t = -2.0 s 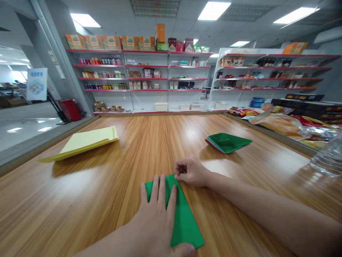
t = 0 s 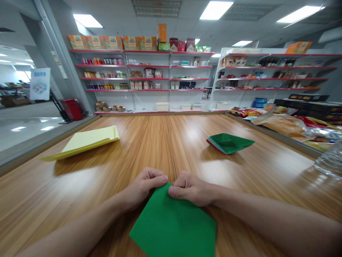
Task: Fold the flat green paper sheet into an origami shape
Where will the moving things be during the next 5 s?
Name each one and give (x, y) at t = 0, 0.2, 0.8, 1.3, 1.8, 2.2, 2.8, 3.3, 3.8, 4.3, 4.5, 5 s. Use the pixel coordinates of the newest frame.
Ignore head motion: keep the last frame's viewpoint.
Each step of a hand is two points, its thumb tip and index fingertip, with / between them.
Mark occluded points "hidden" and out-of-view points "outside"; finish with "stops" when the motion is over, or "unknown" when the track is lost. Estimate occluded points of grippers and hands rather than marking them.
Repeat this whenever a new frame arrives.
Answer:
green paper sheet: (173, 220) (179, 220) (163, 215) (161, 214) (158, 209) (161, 169) (160, 169) (164, 149) (166, 158) (168, 154) (168, 154) (170, 155)
left hand: (169, 179)/(155, 190) (170, 176)/(157, 188) (161, 163)/(154, 180) (159, 161)/(153, 178) (156, 160)/(149, 175) (139, 147)/(145, 155) (149, 154)/(148, 166) (165, 165)/(168, 182) (179, 178)/(182, 209) (175, 179)/(173, 199) (178, 182)/(174, 201) (179, 183)/(171, 202)
right hand: (170, 195)/(189, 198) (171, 190)/(189, 197) (167, 195)/(190, 203) (170, 200)/(193, 216) (172, 208)/(198, 223) (171, 173)/(186, 199) (165, 192)/(184, 212) (169, 175)/(181, 198) (174, 198)/(186, 215) (174, 171)/(180, 199) (173, 173)/(177, 200) (176, 168)/(185, 192)

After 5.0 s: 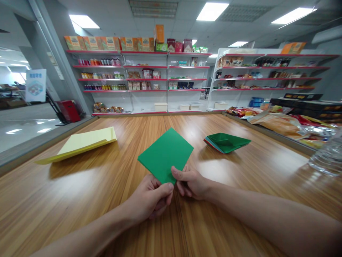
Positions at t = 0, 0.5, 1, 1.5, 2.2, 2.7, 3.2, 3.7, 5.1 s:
green paper sheet: (167, 156) (164, 158) (163, 161) (164, 150) (139, 168) (145, 162) (152, 162) (162, 150) (155, 152)
left hand: (175, 183)/(168, 203) (175, 184)/(168, 205) (171, 177)/(172, 196) (165, 172)/(168, 185) (166, 169)/(164, 196) (163, 170)/(154, 197) (166, 177)/(156, 201) (171, 175)/(170, 198) (170, 180)/(162, 203)
right hand: (172, 168)/(182, 193) (172, 170)/(182, 188) (173, 165)/(181, 181) (183, 144)/(189, 164) (170, 161)/(178, 184) (166, 177)/(178, 203) (170, 177)/(185, 202) (170, 166)/(174, 195) (171, 162)/(185, 184)

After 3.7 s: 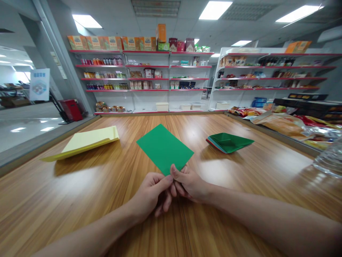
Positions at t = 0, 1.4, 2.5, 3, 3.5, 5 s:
green paper sheet: (165, 149) (159, 151) (161, 151) (155, 150) (159, 154) (159, 156)
left hand: (174, 174)/(173, 196) (173, 178)/(165, 201) (174, 183)/(166, 209) (165, 175)/(162, 198) (170, 173)/(172, 199) (169, 186)/(155, 217)
right hand: (173, 165)/(177, 194) (175, 162)/(187, 183) (180, 165)/(191, 182) (190, 146)/(192, 173) (172, 174)/(172, 197) (181, 161)/(190, 181)

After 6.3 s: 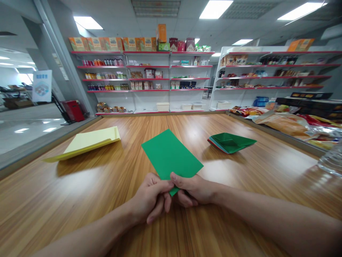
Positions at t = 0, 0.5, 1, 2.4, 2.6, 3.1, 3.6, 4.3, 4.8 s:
green paper sheet: (172, 158) (171, 163) (168, 164) (172, 153) (171, 154) (176, 153) (167, 152) (179, 156) (165, 152)
left hand: (173, 180)/(166, 212) (160, 159)/(153, 186) (138, 145)/(140, 163) (170, 177)/(157, 196) (170, 175)/(160, 196) (176, 175)/(167, 199) (168, 175)/(159, 195) (178, 184)/(166, 205) (155, 166)/(147, 185)
right hand: (173, 173)/(189, 205) (169, 185)/(189, 211) (181, 187)/(202, 192) (185, 151)/(195, 172) (181, 157)/(191, 182) (173, 172)/(189, 200) (196, 142)/(201, 167) (177, 176)/(188, 197) (185, 153)/(192, 174)

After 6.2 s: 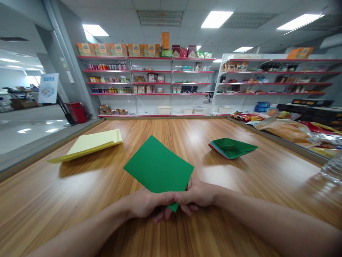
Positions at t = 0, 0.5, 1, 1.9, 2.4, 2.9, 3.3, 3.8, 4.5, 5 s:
green paper sheet: (159, 168) (166, 158) (159, 154) (172, 157) (171, 158) (172, 159) (171, 161) (171, 163) (174, 156) (183, 157)
left hand: (178, 192)/(178, 216) (180, 189)/(172, 215) (159, 184)/(147, 206) (181, 188)/(177, 213) (181, 190)/(181, 217) (177, 189)/(174, 213) (168, 174)/(164, 200) (148, 153)/(148, 169) (163, 167)/(160, 187) (173, 177)/(168, 197)
right hand: (177, 195)/(179, 214) (176, 178)/(183, 195) (183, 159)/(190, 179) (173, 175)/(177, 206) (175, 181)/(173, 211) (173, 176)/(174, 208) (173, 184)/(177, 211) (173, 182)/(182, 194) (182, 156)/(188, 171) (171, 181)/(181, 206)

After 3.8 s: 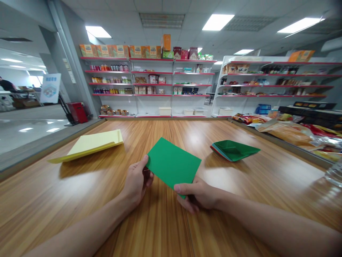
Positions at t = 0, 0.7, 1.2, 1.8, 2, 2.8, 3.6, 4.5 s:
green paper sheet: (173, 164) (176, 157) (185, 158) (187, 157) (186, 159) (169, 155) (152, 163) (163, 155)
left hand: (149, 154)/(149, 170) (165, 168)/(161, 189) (175, 179)/(169, 199) (178, 185)/(175, 206) (178, 184)/(175, 206) (162, 174)/(150, 190) (172, 169)/(161, 197) (165, 165)/(163, 180)
right hand: (175, 184)/(184, 197) (184, 157)/(189, 173) (173, 183)/(183, 209) (173, 182)/(183, 210) (173, 181)/(182, 209) (189, 153)/(195, 172) (175, 170)/(182, 195) (174, 171)/(178, 190)

